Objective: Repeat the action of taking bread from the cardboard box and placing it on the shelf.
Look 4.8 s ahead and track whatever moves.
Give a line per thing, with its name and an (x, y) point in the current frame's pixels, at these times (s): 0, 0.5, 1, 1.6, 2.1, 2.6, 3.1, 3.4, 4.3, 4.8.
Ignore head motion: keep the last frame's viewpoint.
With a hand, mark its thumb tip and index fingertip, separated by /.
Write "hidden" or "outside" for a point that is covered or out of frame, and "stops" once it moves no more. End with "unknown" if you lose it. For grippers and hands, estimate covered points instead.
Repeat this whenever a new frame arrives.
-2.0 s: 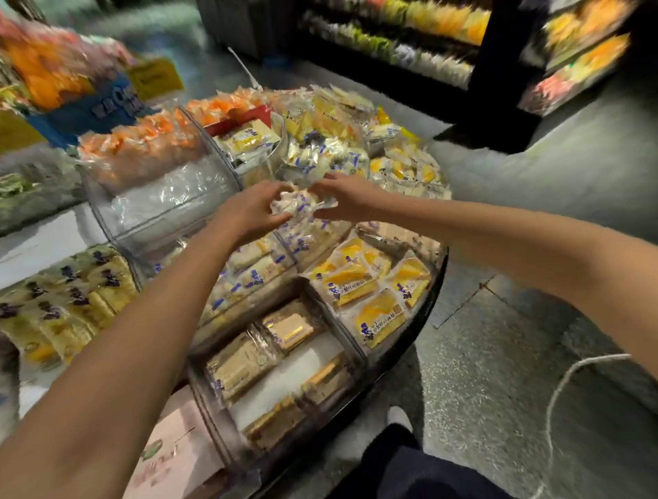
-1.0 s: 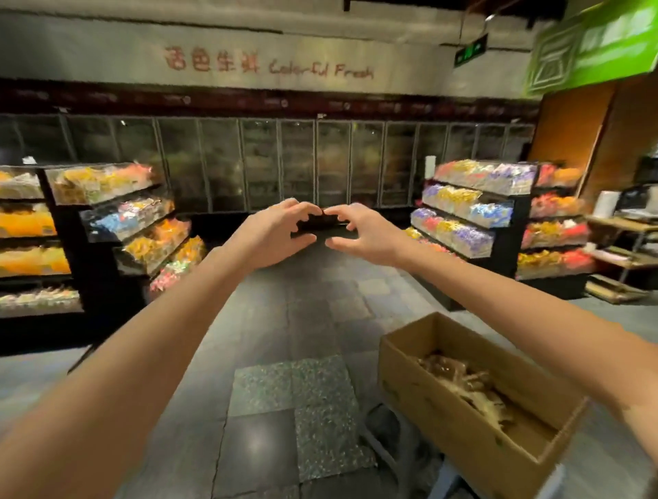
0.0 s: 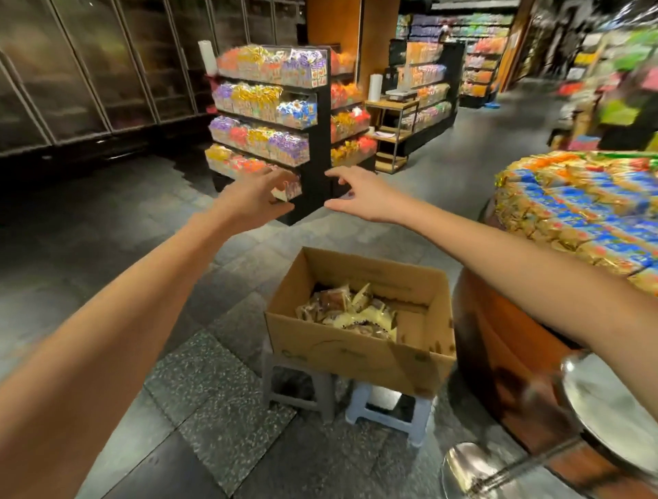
clear-wrapped toast slice pack: hidden hidden (413, 378) (413, 378) (413, 378) (409, 373) (410, 379) (413, 381) (415, 324) (438, 323)
left hand: (290, 204)/(293, 177) (342, 231)/(346, 216) (379, 254)/(383, 246) (391, 293)/(400, 288) (394, 325)/(401, 322) (393, 333)/(401, 329) (394, 333)/(401, 328) (395, 329)/(400, 326) (400, 312)/(401, 314) (409, 350)/(412, 349)
right hand: (323, 202)/(325, 170) (359, 233)/(362, 215) (407, 257)/(410, 246) (412, 302)/(417, 293) (412, 345)/(414, 332) (408, 363)/(410, 353) (402, 362)/(407, 366) (406, 356)/(409, 359) (421, 305)/(423, 303) (447, 300)/(449, 301)

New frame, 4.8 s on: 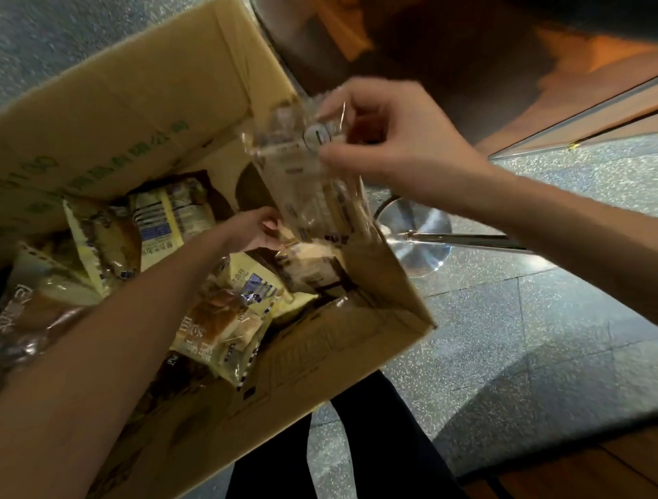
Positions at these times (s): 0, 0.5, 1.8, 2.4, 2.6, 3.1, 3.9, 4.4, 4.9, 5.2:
clear-wrapped toast slice pack: (308, 180) (340, 178) (333, 191) (444, 94) hidden hidden hidden outside outside outside
clear-wrapped toast slice pack: (311, 265) (315, 273) (226, 198) (83, 109) hidden hidden hidden outside outside outside
left hand: (285, 247)/(283, 226) (301, 263)/(289, 253) (202, 198)/(195, 201) outside unknown
right hand: (316, 154)/(318, 140) (365, 141)/(358, 129) (374, 160)/(356, 124) unknown

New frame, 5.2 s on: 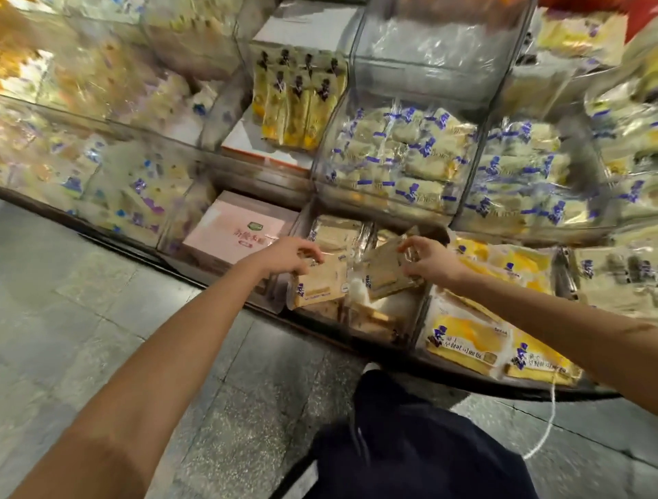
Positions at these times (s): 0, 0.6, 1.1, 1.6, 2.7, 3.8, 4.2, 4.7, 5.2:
clear-wrapped toast slice pack: (391, 268) (380, 279) (379, 288) (371, 296) (366, 299) (370, 320) hidden hidden hidden
clear-wrapped toast slice pack: (319, 281) (325, 264) (331, 269) (330, 276) (320, 282) (315, 303) hidden hidden hidden
left hand: (306, 274)/(323, 264) (306, 260)/(325, 259) (320, 265)/(334, 259) (325, 302)/(348, 259) (318, 300)/(343, 264) (624, 274)/outside unknown
right hand: (402, 272)/(397, 253) (398, 296)/(400, 283) (395, 298)/(395, 282) (374, 317)/(379, 281) (366, 315)/(382, 277) outside unknown

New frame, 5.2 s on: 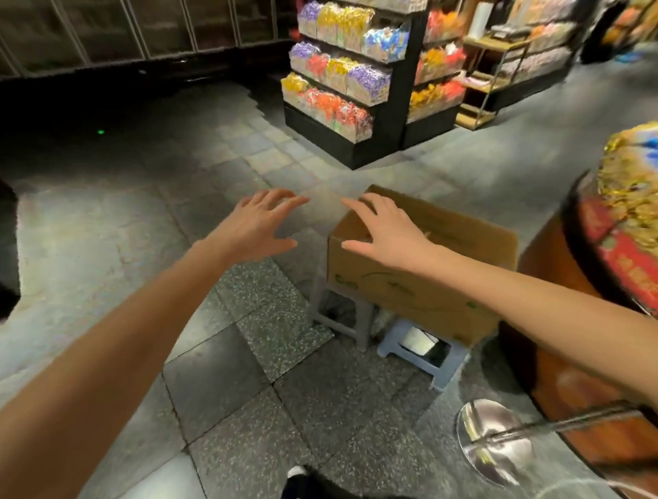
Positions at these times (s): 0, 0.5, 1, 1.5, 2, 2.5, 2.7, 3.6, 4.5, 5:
yellow-wrapped brown bread pack: hidden hidden (426, 285) (426, 285) (426, 285) (419, 284) (417, 283) (425, 283) (431, 281) (438, 263)
yellow-wrapped brown bread pack: hidden hidden (406, 261) (406, 261) (406, 261) (412, 263) (412, 262) (410, 252) (420, 255) (417, 243)
left hand: (295, 242)/(306, 194) (360, 225)/(375, 193) (414, 205)/(428, 186) (418, 229)/(432, 217) (398, 264)/(414, 257) (398, 274)/(416, 260) (401, 271)/(418, 258) (402, 253)/(413, 246) (418, 250)/(420, 248) (415, 235)/(415, 235)
right hand: (342, 240)/(346, 194) (418, 243)/(435, 212) (470, 211)/(480, 189) (457, 237)/(457, 219) (430, 281)/(426, 263) (415, 282)/(421, 270) (413, 283)/(419, 270) (437, 284)/(424, 265) (440, 281)/(442, 271) (447, 261)/(450, 250)

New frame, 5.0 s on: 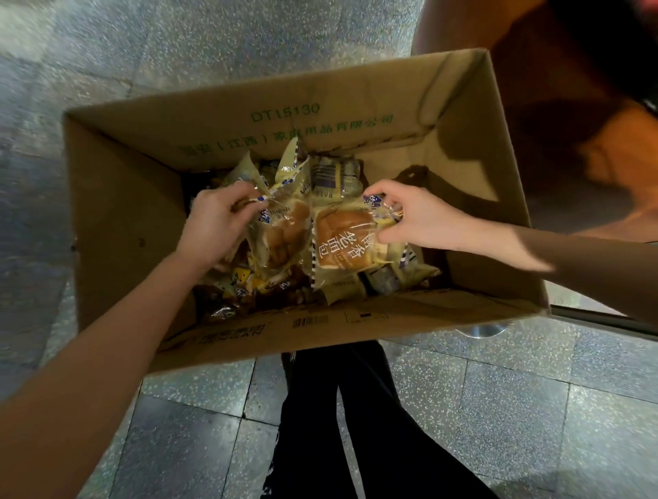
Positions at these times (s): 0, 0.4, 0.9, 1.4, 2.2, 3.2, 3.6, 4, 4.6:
yellow-wrapped brown bread pack: (350, 237) (278, 180) outside hidden hidden hidden hidden hidden hidden
yellow-wrapped brown bread pack: (281, 225) (136, 187) hidden hidden hidden hidden hidden hidden hidden
left hand: (264, 205)/(263, 200) (112, 144)/(113, 145) unknown
right hand: (371, 237)/(359, 194) (316, 176)/(293, 104) outside unknown

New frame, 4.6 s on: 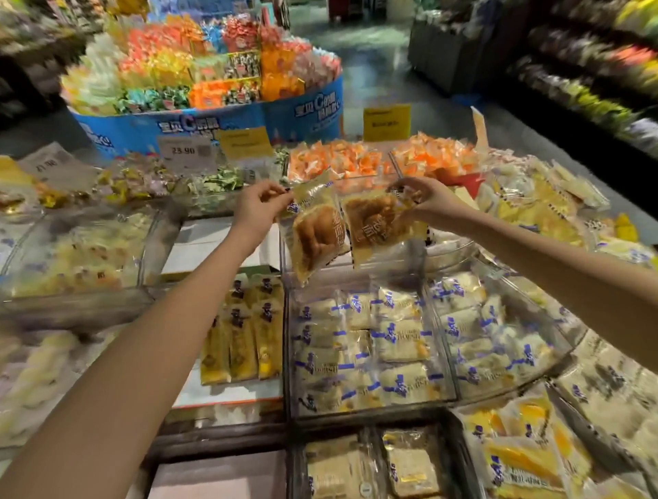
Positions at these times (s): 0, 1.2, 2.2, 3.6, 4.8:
yellow-wrapped brown bread pack: (380, 219) (376, 186) (381, 184) (381, 185) hidden
yellow-wrapped brown bread pack: (315, 230) (336, 189) (332, 189) (331, 177) hidden
left hand: (291, 194)/(287, 195) (343, 215)/(341, 169) (330, 214)/(338, 172) (356, 194)/(361, 164) unknown
right hand: (401, 221)/(387, 191) (370, 200)/(360, 157) (389, 156)/(374, 156) (397, 203)/(389, 174) unknown

